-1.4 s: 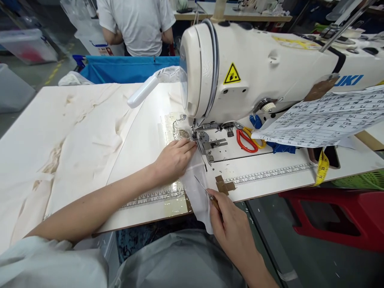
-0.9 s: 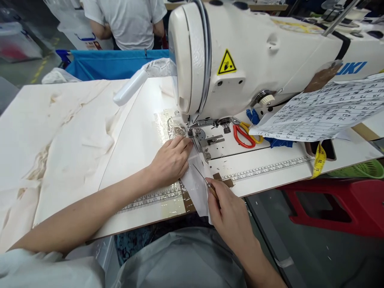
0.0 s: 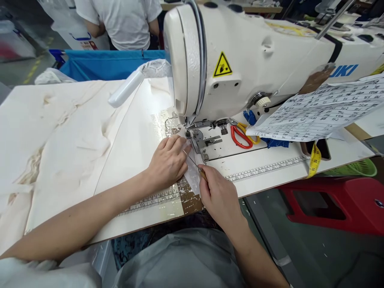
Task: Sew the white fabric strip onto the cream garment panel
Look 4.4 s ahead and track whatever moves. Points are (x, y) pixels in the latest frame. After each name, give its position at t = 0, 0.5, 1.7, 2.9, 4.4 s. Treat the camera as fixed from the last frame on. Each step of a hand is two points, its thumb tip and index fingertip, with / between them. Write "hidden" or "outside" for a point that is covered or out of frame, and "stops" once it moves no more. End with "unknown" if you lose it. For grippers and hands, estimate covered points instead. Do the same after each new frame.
wooden-handled awl: (199, 169) (199, 174) (228, 181) hidden (190, 178)
sheer cream fabric panel: (191, 170) (186, 165) (176, 141) (170, 129) (162, 116)
left hand: (187, 158)/(190, 146) (184, 153)/(188, 146) (194, 167)/(194, 153) (188, 156)/(189, 145) outside
right hand: (205, 176)/(196, 168) (200, 178)/(193, 170) (226, 184)/(220, 177) (193, 168)/(188, 162) (188, 183)/(189, 171)

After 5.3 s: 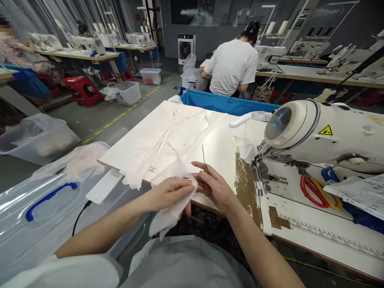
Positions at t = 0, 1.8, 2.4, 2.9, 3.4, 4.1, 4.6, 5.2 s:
wooden-handled awl: (205, 166) hidden hidden outside (301, 264) (285, 229) (273, 231) (272, 231)
sheer cream fabric panel: (175, 196) (256, 209) (256, 203) (265, 202) (266, 198) (263, 203) (256, 198) (254, 195)
left hand: (199, 187)/(195, 201) (255, 185)/(256, 169) (256, 181)/(256, 172) (256, 184)/(256, 175) (256, 183)/(256, 175) (254, 175)/(255, 171) (253, 179)/(256, 172) (254, 179)/(257, 171)

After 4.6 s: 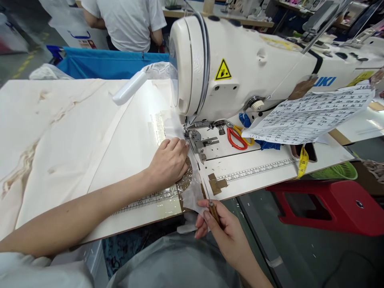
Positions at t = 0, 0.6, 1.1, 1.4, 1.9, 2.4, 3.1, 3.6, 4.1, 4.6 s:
wooden-handled awl: (212, 209) (211, 209) (209, 199) (208, 198) (204, 204) (202, 161) (202, 158) (197, 153) stops
sheer cream fabric panel: (193, 180) (191, 176) (191, 170) (190, 168) (186, 211) (196, 168) (194, 161) (190, 158) stops
left hand: (186, 159)/(188, 146) (187, 158)/(189, 146) (187, 162)/(190, 148) (186, 156)/(188, 145) (185, 140)/(186, 145) (185, 139)/(182, 143) (187, 141)/(185, 142) (186, 139)/(185, 141) stops
right hand: (205, 209)/(196, 206) (205, 209)/(196, 204) (201, 197)/(194, 194) (202, 199)/(192, 191) (199, 208)/(184, 195) (204, 166)/(200, 159) (204, 163)/(199, 154) (201, 159)/(196, 153) stops

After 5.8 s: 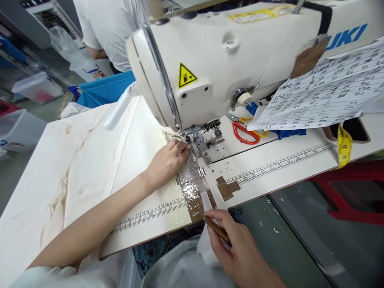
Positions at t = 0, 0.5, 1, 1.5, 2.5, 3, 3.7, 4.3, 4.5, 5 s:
wooden-handled awl: (212, 226) (227, 230) (233, 213) (226, 206) (212, 181) (208, 174) (188, 182) (200, 161) stops
sheer cream fabric panel: (207, 212) (211, 220) (213, 214) (207, 214) (200, 195) (197, 189) (185, 190) (189, 170) stops
left hand: (183, 155)/(191, 152) (181, 165)/(193, 154) (181, 162)/(192, 151) (181, 158)/(193, 149) (182, 156)/(191, 152) (183, 159)/(190, 152) (187, 154)/(187, 154) (181, 146)/(184, 150) stops
right hand: (212, 226)/(205, 218) (222, 234)/(213, 230) (222, 218)/(215, 217) (219, 212)/(211, 203) (208, 184)/(202, 176) (205, 177)/(198, 170) (186, 186)/(174, 176) (204, 167)/(201, 160) (202, 166)/(199, 159) (201, 166)/(197, 158)

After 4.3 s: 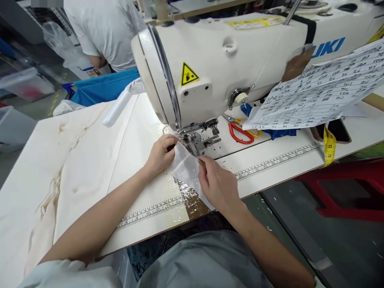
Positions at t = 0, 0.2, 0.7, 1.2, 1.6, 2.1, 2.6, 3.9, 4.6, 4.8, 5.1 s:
wooden-handled awl: (198, 159) (198, 160) (197, 159) (195, 157) (196, 157) (209, 192) (209, 198) (204, 179) (199, 170) (200, 176) (203, 179)
sheer cream fabric panel: (187, 168) (185, 166) (186, 166) (185, 165) (185, 165) (192, 184) (195, 196) (197, 182) (190, 173) (187, 173) (188, 168)
left hand: (180, 145)/(182, 148) (181, 144)/(184, 148) (181, 145)/(183, 149) (179, 146)/(182, 145) (181, 144)/(180, 148) (182, 152)/(189, 152) (186, 163)/(190, 151) (189, 167)/(192, 152) (182, 157)/(187, 147) (178, 156)/(185, 148) (193, 169)/(194, 157)
right hand: (202, 165)/(199, 159) (200, 164)/(196, 157) (199, 164)/(195, 157) (198, 164)/(195, 157) (200, 164)/(196, 157) (211, 192)/(204, 186) (215, 203)/(204, 192) (210, 184)/(202, 177) (203, 175)/(196, 170) (202, 180)/(196, 174) (207, 184)/(199, 177)

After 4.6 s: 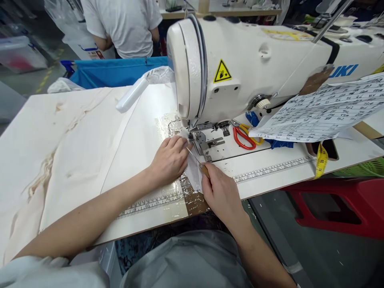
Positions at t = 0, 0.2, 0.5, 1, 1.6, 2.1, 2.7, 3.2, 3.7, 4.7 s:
wooden-handled awl: (202, 168) (204, 174) (206, 177) (229, 182) (229, 181) (228, 177) hidden hidden hidden (187, 174)
sheer cream fabric panel: (193, 170) (190, 170) (192, 165) (180, 142) (179, 137) (176, 133) (174, 130) (173, 127) (169, 130) (160, 126)
left hand: (186, 154)/(191, 145) (183, 152)/(189, 145) (197, 167)/(198, 155) (195, 167)/(197, 154) (195, 169)/(197, 154) (195, 166)/(196, 151) (189, 158)/(193, 147) (187, 154)/(190, 145) (177, 159)/(181, 150) outside/(6, 227)
right hand: (206, 174)/(199, 168) (206, 178)/(199, 172) (210, 183)/(201, 175) (225, 183)/(218, 178) (225, 182)/(219, 178) (226, 182)/(223, 168) (195, 169)/(191, 160) (195, 168)/(192, 156) (194, 180)/(192, 163) (180, 180)/(184, 173)

